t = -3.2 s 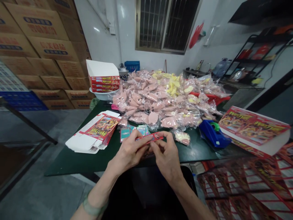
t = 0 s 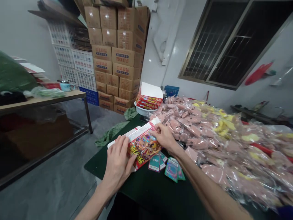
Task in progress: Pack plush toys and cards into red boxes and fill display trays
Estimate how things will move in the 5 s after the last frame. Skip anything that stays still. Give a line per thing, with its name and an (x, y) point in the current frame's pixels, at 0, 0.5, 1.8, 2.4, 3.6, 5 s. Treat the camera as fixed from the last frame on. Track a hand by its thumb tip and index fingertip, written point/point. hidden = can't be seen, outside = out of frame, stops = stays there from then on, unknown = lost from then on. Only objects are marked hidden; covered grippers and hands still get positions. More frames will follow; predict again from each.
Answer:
red printed toy box: (141, 145) (218, 204) (205, 186) (209, 185) (223, 203) hidden
left hand: (134, 155)/(131, 139) (193, 195)/(194, 199) (175, 167)/(181, 164) (179, 164)/(178, 158) (189, 183)/(198, 180) unknown
right hand: (151, 131)/(154, 133) (198, 174)/(199, 179) (207, 184)/(200, 173) (209, 184)/(206, 168) (214, 192)/(203, 182) outside

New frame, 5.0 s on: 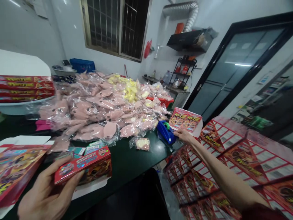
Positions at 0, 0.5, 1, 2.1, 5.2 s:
red printed toy box: hidden hidden (88, 169) (84, 182) outside
right hand: (175, 129)/(175, 130) (176, 131)/(176, 132) (177, 140)/(176, 140) (86, 172)/(108, 146) (115, 150)/(111, 148)

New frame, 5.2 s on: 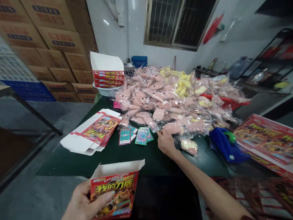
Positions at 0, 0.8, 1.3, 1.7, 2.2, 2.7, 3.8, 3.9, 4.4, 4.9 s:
red printed toy box: (114, 193) (104, 194) (90, 208) (77, 209) (64, 218) (66, 215) (91, 174) (112, 165) (137, 162) (145, 162)
teal picture cards: (156, 129) (161, 161) (157, 157) (149, 148) hidden hidden (159, 133) (170, 146) (157, 147) (148, 154)
left hand: (117, 190)/(114, 189) (106, 192)/(101, 188) (92, 205)/(91, 199) (78, 208)/(78, 200) (65, 215)/(65, 215) (67, 209)/(71, 202) (93, 181)/(93, 165) (114, 175)/(112, 158) (137, 167)/(135, 156) (142, 174)/(141, 161)
right hand: (160, 138)/(156, 134) (166, 174)/(162, 171) (160, 169)/(151, 167) (156, 147)/(147, 143) (122, 147)/(126, 139) (125, 136)/(126, 138) (167, 134)/(169, 125) (175, 147)/(173, 142) (175, 154)/(173, 139) (172, 153)/(157, 143)

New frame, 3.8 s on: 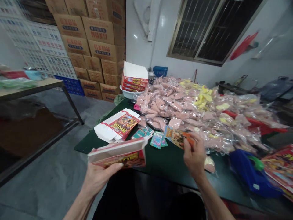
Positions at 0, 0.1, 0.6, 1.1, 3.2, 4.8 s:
red printed toy box: (120, 156) (135, 154) (154, 158) (162, 159) (157, 163) (164, 157)
teal picture cards: (178, 137) (185, 153) (180, 146) (171, 150) hidden hidden
bagged pink and yellow plush toy: (209, 164) (209, 164) hidden hidden (212, 172) (243, 166)
left hand: (122, 161)/(121, 150) (137, 161)/(135, 148) (154, 162)/(152, 154) (159, 169)/(158, 159) (153, 168)/(146, 145) (155, 163)/(151, 151)
right hand: (186, 140)/(188, 133) (191, 155)/(189, 150) (195, 156)/(197, 141) (192, 155)/(183, 141) (205, 170)/(213, 181) (228, 162)/(245, 158)

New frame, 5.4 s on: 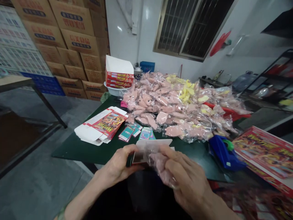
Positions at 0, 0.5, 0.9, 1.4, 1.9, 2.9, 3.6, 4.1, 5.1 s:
red printed toy box: (146, 156) (140, 153) (145, 152) (144, 151) (144, 150) (150, 148) (151, 148) (149, 147) (150, 150)
bagged pink and yellow plush toy: (163, 167) (154, 152) (158, 146) (155, 147) (153, 148) (153, 144) (152, 146) hidden hidden
left hand: (139, 165)/(139, 151) (141, 162)/(144, 141) (144, 160)/(151, 152) (144, 160)/(138, 143) (146, 164)/(136, 133) (149, 162)/(148, 144) (151, 159)/(150, 142) (151, 161)/(150, 143) (146, 159)/(146, 153)
right hand: (171, 168)/(160, 166) (163, 155)/(150, 152) (161, 144)/(159, 137) (160, 144)/(159, 147) (152, 149)/(157, 148) (140, 173)/(141, 155) (159, 157)/(156, 144) (142, 162)/(142, 154) (141, 156)/(143, 152)

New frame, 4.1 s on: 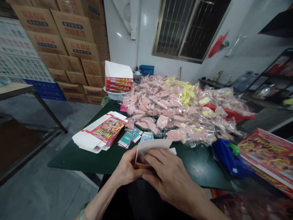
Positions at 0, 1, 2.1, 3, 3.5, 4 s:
red printed toy box: (149, 155) (150, 158) (152, 160) (155, 162) (150, 163) (151, 165)
left hand: (151, 171)/(150, 150) (146, 168)/(146, 162) (138, 151)/(141, 151) (150, 160)/(147, 152) (146, 155)/(146, 153) (145, 160)/(150, 162)
right hand: (142, 173)/(142, 163) (141, 166)/(143, 161) (169, 158)/(164, 154) (166, 161)/(165, 155) (167, 164)/(162, 158) (167, 170)/(164, 161)

